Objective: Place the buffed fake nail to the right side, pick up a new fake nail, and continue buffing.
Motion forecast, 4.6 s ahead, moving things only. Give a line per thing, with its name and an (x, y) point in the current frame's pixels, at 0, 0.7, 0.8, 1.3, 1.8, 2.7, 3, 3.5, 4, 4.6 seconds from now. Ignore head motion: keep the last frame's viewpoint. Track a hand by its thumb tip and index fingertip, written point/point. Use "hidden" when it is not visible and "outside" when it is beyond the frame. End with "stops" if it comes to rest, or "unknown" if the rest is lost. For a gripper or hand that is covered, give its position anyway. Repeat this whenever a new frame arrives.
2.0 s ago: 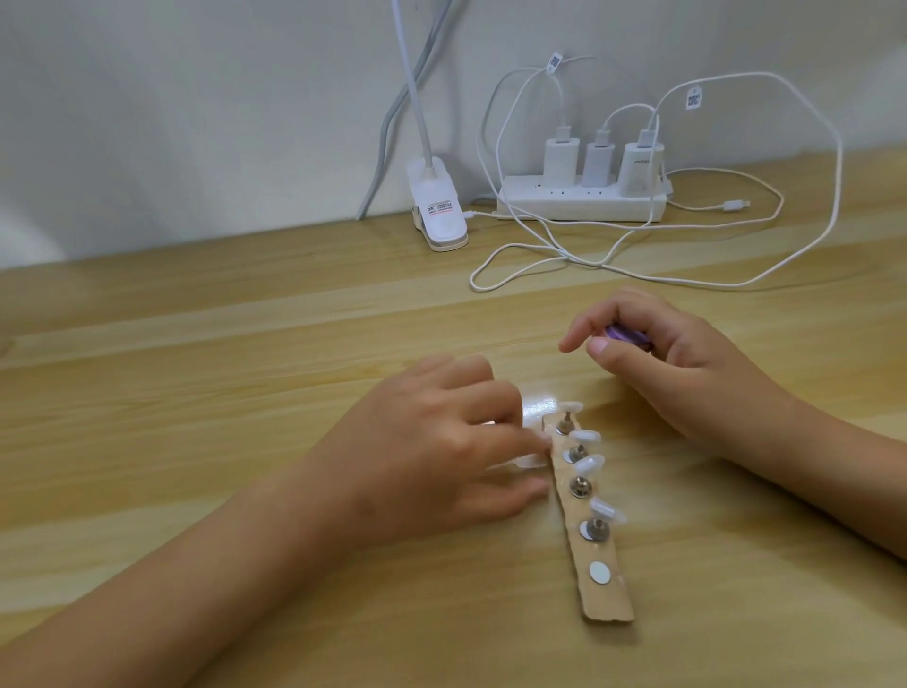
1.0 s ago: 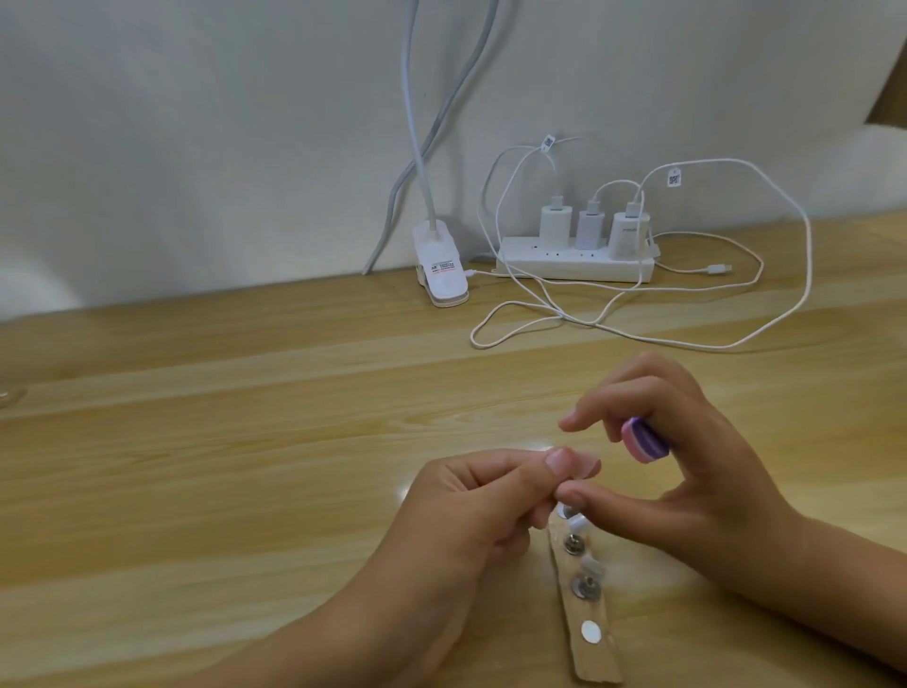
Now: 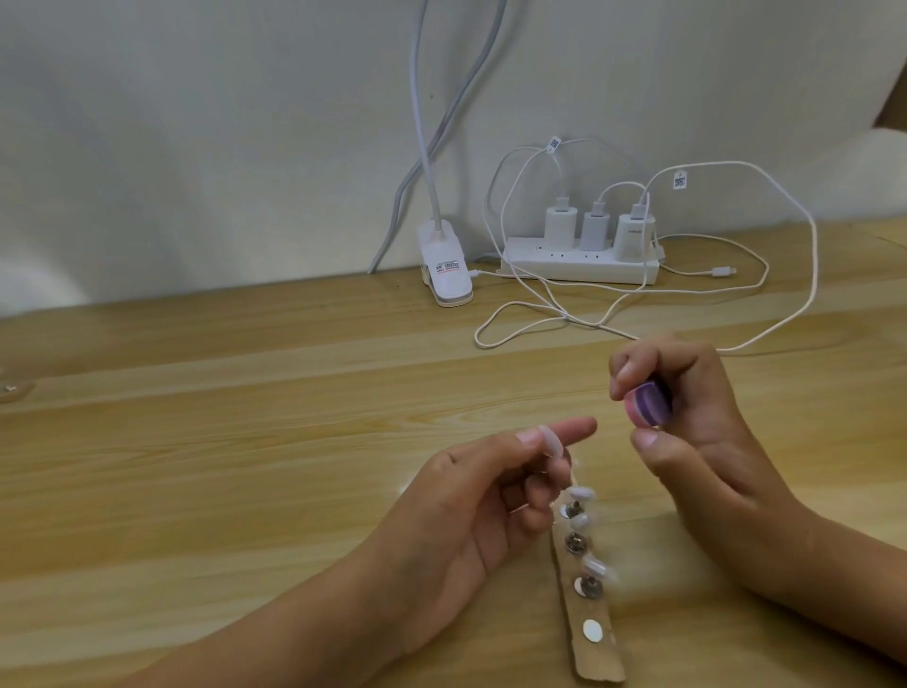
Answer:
purple and pink nail buffer: (648, 404) (578, 431) (573, 441) (565, 421) (564, 410) (574, 457) (571, 437) (554, 465) (574, 436) (586, 427)
translucent fake nail: (551, 441) (544, 424) (546, 424) (547, 431) (553, 432) (523, 397) (507, 398) (447, 383) (465, 383) (488, 386)
small metal nail stand: hidden hidden hidden hidden hidden (489, 472) (489, 472) (488, 468) (499, 453) (517, 441)
left hand: (552, 439)/(590, 453) (536, 434)/(548, 429) (535, 435)/(548, 428) (545, 438)/(551, 426) (545, 441)/(556, 431) (516, 412)/(525, 402) (501, 408)/(513, 408) (441, 383)/(452, 389) (463, 391)/(473, 384) (486, 394)/(486, 392)
right hand: (635, 433)/(617, 388) (580, 451)/(556, 414) (575, 455)/(551, 419) (572, 443)/(543, 401) (574, 431)/(542, 392) (568, 463)/(550, 430) (570, 449)/(548, 418) (551, 466)/(536, 470) (564, 430)/(550, 439) (577, 408)/(550, 412)

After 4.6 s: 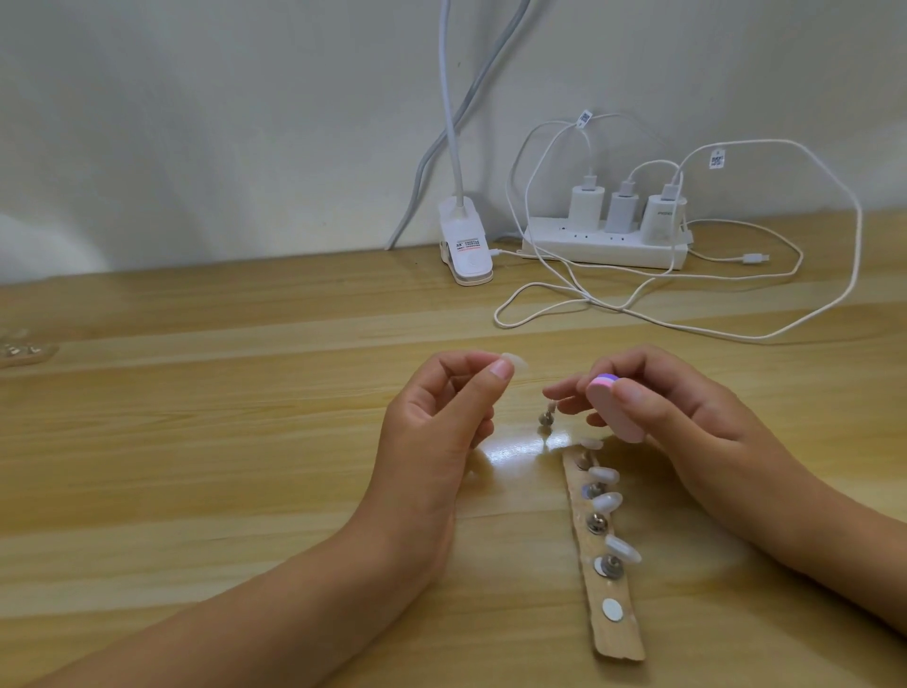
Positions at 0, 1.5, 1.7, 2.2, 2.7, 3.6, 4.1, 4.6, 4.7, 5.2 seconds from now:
purple and pink nail buffer: (615, 407) (592, 402) (586, 398) (583, 410) (580, 408) (588, 399) (577, 415) (595, 386) (586, 406) (624, 386)
translucent fake nail: (514, 362) (574, 401) (570, 397) (565, 400) (566, 413) (568, 400) (554, 390) (562, 390) (563, 395) (554, 384)
left hand: (512, 369)/(511, 368) (568, 409)/(579, 411) (568, 403)/(572, 413) (564, 407)/(564, 422) (575, 419)/(575, 434) (581, 408)/(578, 423) (567, 398)/(565, 409) (565, 401)/(561, 413) (570, 403)/(563, 413) (565, 388)/(563, 393)
right hand: (607, 386)/(577, 391) (597, 425)/(579, 377) (593, 422)/(579, 376) (584, 425)/(571, 389) (583, 420)/(566, 380) (598, 418)/(581, 382) (574, 429)/(576, 389) (590, 406)/(579, 367) (583, 415)/(572, 375) (606, 406)/(580, 358)

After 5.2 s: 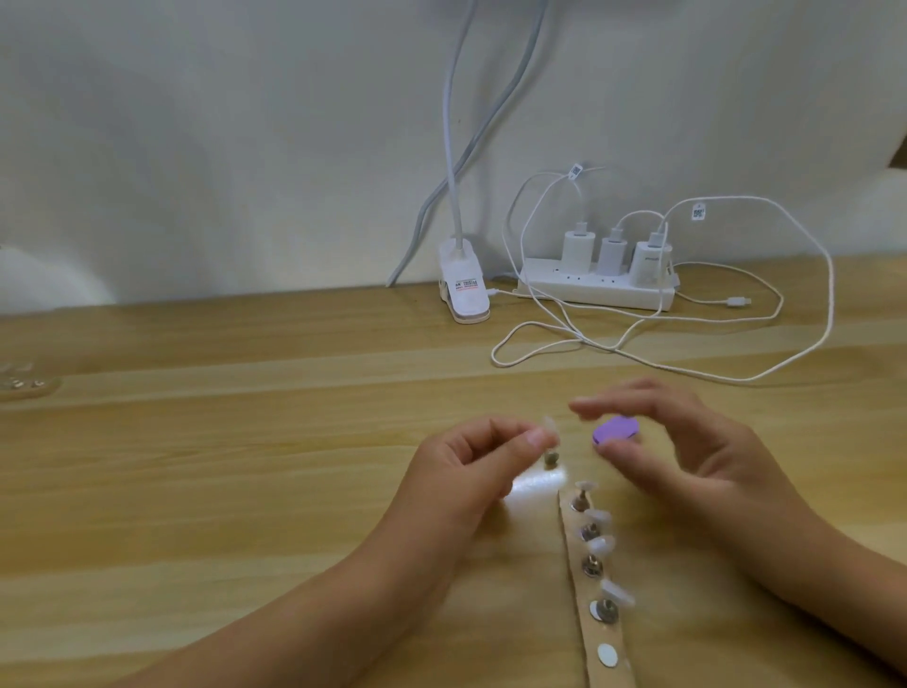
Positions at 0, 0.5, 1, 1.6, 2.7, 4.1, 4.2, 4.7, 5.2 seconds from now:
translucent fake nail: (548, 428) (567, 443) (593, 420) (600, 402) (571, 441) (571, 451) (573, 449) (587, 467) (587, 461)
small metal nail stand: (551, 458) (551, 458) (551, 458) (551, 458) (558, 449) (566, 465) (568, 465) (571, 469) (574, 474)
left hand: (559, 434)/(558, 437) (583, 440)/(575, 457) (567, 426)/(536, 453) (511, 442)/(529, 437) (556, 464)/(549, 457) (568, 470)/(568, 464) (569, 469)/(568, 461) (581, 474)/(585, 470) (585, 474)/(587, 468)
right hand: (598, 451)/(573, 403) (588, 458)/(564, 409) (586, 432)/(586, 413) (612, 422)/(592, 390) (577, 455)/(568, 430) (580, 466)/(566, 433) (579, 467)/(565, 426) (593, 466)/(613, 478) (616, 453)/(605, 415)

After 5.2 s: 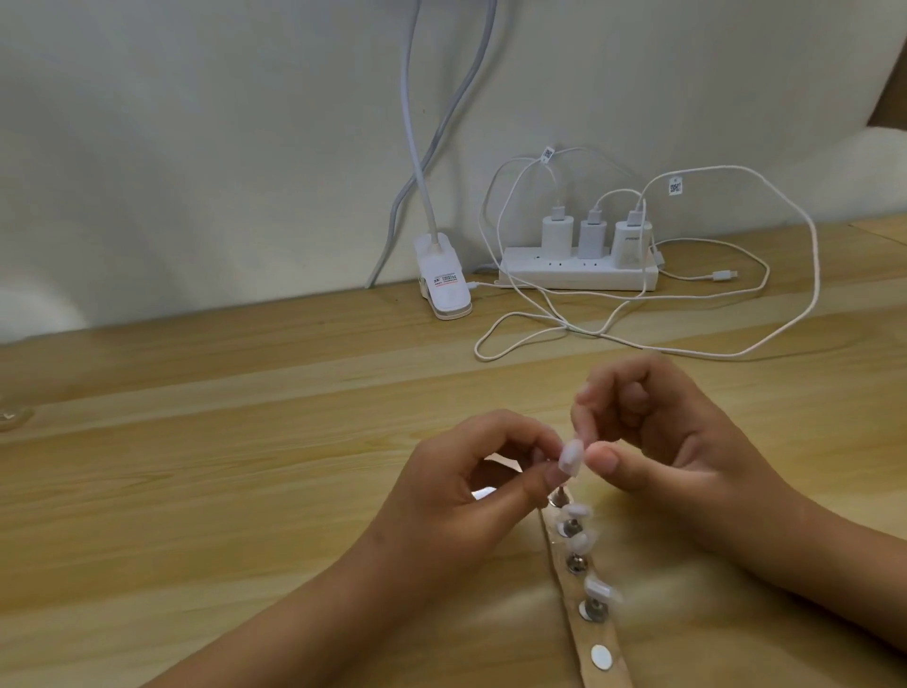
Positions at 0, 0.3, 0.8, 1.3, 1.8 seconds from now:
translucent fake nail: (571, 454) (558, 435) (584, 437) outside (608, 654)
small metal nail stand: (558, 470) (554, 452) (566, 458) outside (588, 672)
left hand: (569, 469)/(571, 461) (550, 457)/(546, 432) (543, 451)/(507, 417) (501, 404)/(492, 396) (503, 410)/(500, 400)
right hand: (596, 445)/(585, 405) (572, 461)/(554, 419) (560, 474)/(564, 453) outside outside

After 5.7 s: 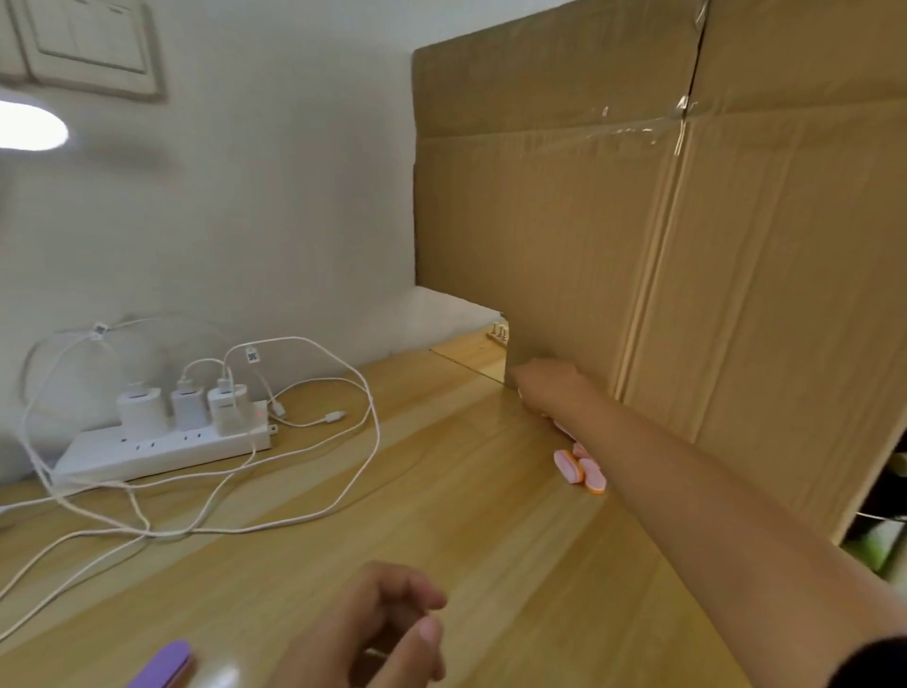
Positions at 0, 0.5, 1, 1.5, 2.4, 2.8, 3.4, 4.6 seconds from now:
small orange nail buffer: hidden (506, 405) (488, 413) (489, 419) (514, 402) (512, 412) (516, 414) (552, 428)
small pink and orange nail buffer: hidden (530, 415) (510, 424) (507, 425) (507, 425) (507, 425) (529, 432) (549, 439)
left hand: (445, 664)/(446, 623) (466, 489)/(481, 482) (474, 484)/(486, 478) (475, 485)/(485, 477) (482, 486)/(495, 479) (484, 486)/(494, 481) (483, 483)/(493, 479) (477, 481)/(487, 475)
right hand: (530, 387)/(524, 384) (505, 406)/(510, 396) (490, 410)/(472, 404) (486, 401)/(478, 400) (517, 413)/(504, 395) (507, 431)/(496, 384) (511, 424)/(509, 420) (575, 464)/(556, 442)

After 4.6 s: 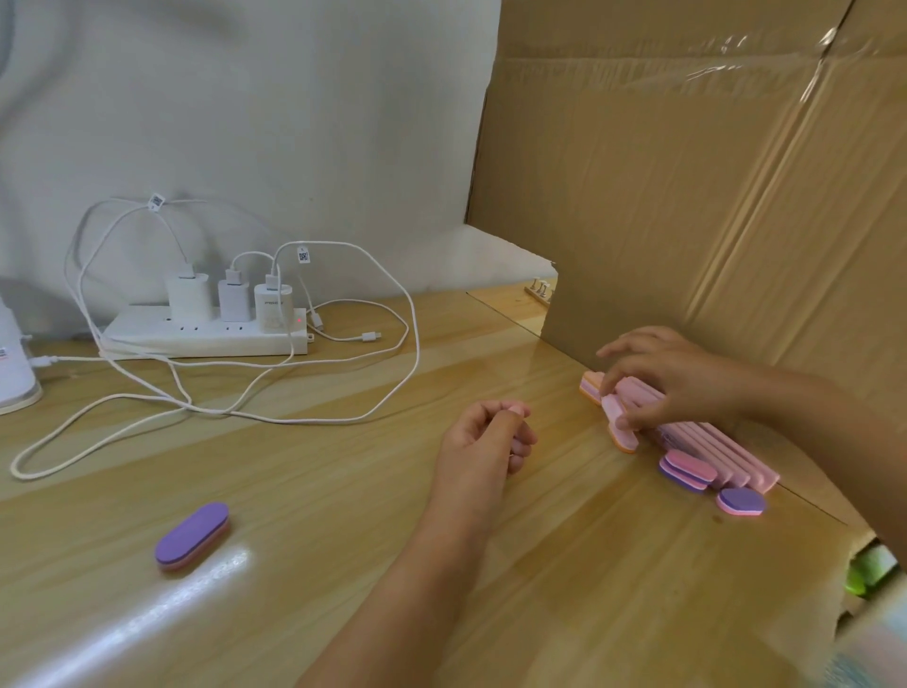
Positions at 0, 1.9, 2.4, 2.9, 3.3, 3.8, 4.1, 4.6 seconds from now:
purple and pink nail buffer: (191, 535) (191, 535) (191, 535) (191, 535) (191, 535) (147, 499) (127, 521) (182, 465)

